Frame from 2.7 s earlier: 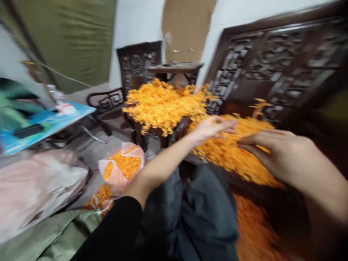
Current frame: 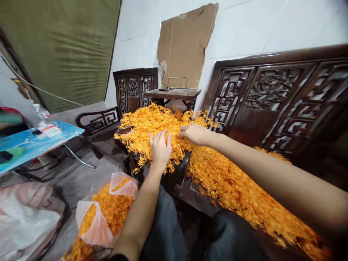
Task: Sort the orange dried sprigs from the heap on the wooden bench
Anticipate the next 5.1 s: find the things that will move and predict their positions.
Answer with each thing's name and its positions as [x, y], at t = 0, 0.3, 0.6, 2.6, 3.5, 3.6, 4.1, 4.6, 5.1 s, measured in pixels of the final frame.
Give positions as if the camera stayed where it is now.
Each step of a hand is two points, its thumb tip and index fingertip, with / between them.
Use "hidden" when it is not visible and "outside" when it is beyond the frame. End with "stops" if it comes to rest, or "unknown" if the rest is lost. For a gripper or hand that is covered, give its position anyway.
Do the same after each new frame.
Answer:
heap of long orange dried sprigs: [154, 130] [154, 130] [154, 130] hidden [205, 142] [205, 139] stops
branched orange dried sprig: hidden hidden hidden [324, 188] [317, 182] [318, 185] [325, 170] [341, 188] [284, 171]
right hand: [187, 137]/[181, 140] [195, 141]/[183, 141] [198, 140]/[183, 139] [275, 167]/[261, 175] [265, 166]/[254, 175] [266, 166]/[254, 173] [276, 169]/[256, 178] [309, 183]/[276, 186] outside

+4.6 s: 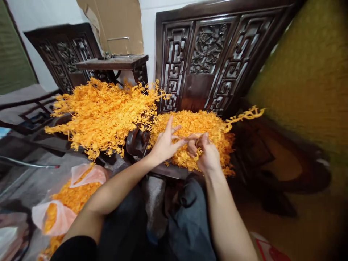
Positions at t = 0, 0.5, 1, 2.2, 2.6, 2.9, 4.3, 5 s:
branched orange dried sprig: [217, 131] [195, 127] [193, 142] [200, 144] [207, 139] [196, 144] [191, 164] [223, 214]
left hand: [186, 140]/[182, 121] [185, 133]/[185, 140] [189, 149]/[182, 153] [189, 146]/[183, 150] [198, 149]/[191, 152] [194, 144]/[195, 146] [198, 131]/[196, 140] [216, 209]/[202, 189]
right hand: [202, 132]/[188, 140] [222, 134]/[238, 118] [205, 137]/[197, 138] [221, 146]/[220, 140] [229, 131]/[224, 134] [190, 140]/[187, 139] [186, 166]/[187, 169] [206, 208]/[212, 219]

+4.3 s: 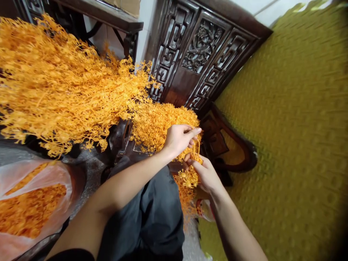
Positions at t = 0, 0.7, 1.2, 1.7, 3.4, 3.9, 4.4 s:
branched orange dried sprig: [192, 158] [226, 200] [192, 137] [172, 133] [176, 130] [177, 134] [175, 135]
left hand: [203, 127]/[198, 135] [221, 197]/[200, 180] [192, 137]/[188, 149] [167, 138]/[165, 142] [165, 130]/[159, 139] [172, 134]/[164, 143] [169, 137]/[162, 144]
right hand: [187, 159]/[187, 163] [212, 197]/[216, 205] [192, 142]/[197, 122] [173, 136]/[181, 117] [198, 115]/[192, 116] [194, 120]/[188, 123] [179, 128]/[178, 128]

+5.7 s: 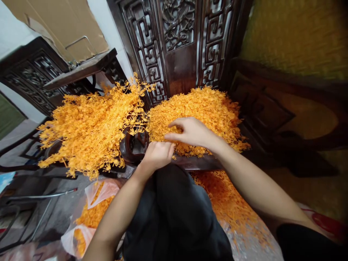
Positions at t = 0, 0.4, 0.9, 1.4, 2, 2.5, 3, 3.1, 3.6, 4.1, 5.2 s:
branched orange dried sprig: [179, 138] [182, 135] [185, 135] [179, 134] [178, 136] [175, 135] [173, 134] [174, 135] [173, 135] [172, 132] [172, 130]
left hand: [172, 145]/[168, 150] [173, 145]/[169, 150] [176, 147]/[171, 152] [173, 145]/[168, 152] [172, 145]/[167, 151] [166, 143]/[162, 152] [165, 143]/[161, 153] [167, 144]/[162, 155] [164, 142]/[156, 154] [163, 138]/[156, 150] [162, 132]/[156, 145]
right hand: [167, 133]/[173, 132] [188, 102]/[185, 105] [186, 95]/[186, 105] [179, 113]/[187, 124] [174, 125]/[179, 127] unknown

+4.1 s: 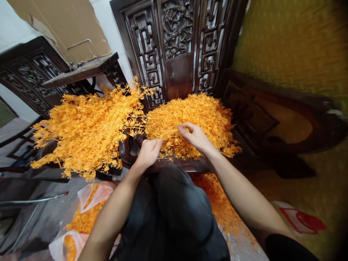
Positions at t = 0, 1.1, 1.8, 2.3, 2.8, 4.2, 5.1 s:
branched orange dried sprig: [171, 133] [171, 132] [165, 125] [164, 123] [165, 120] [167, 124] [173, 130]
left hand: [162, 139]/[155, 151] [161, 134]/[156, 146] [168, 133]/[163, 146] [166, 125]/[162, 137] [161, 127]/[156, 139] [166, 129]/[162, 140] [169, 130]/[164, 144]
right hand: [178, 128]/[180, 131] [178, 119]/[176, 122] [172, 102]/[168, 112] [171, 102]/[164, 113] unknown

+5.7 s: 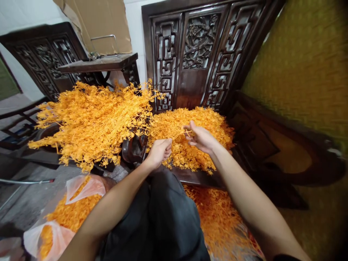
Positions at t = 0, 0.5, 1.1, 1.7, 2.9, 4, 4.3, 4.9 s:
branched orange dried sprig: [179, 135] [179, 139] [177, 144] [174, 143] [182, 160] [169, 187] [174, 189] [181, 198]
left hand: [174, 137]/[165, 149] [177, 140]/[167, 151] [180, 144]/[168, 154] [168, 135]/[160, 147] [181, 158]/[176, 162] [171, 164]/[168, 172] [177, 174]/[172, 180] [187, 176]/[183, 181]
right hand: [185, 126]/[186, 131] [184, 125]/[182, 121] [177, 144]/[173, 142] [186, 142]/[185, 140] unknown

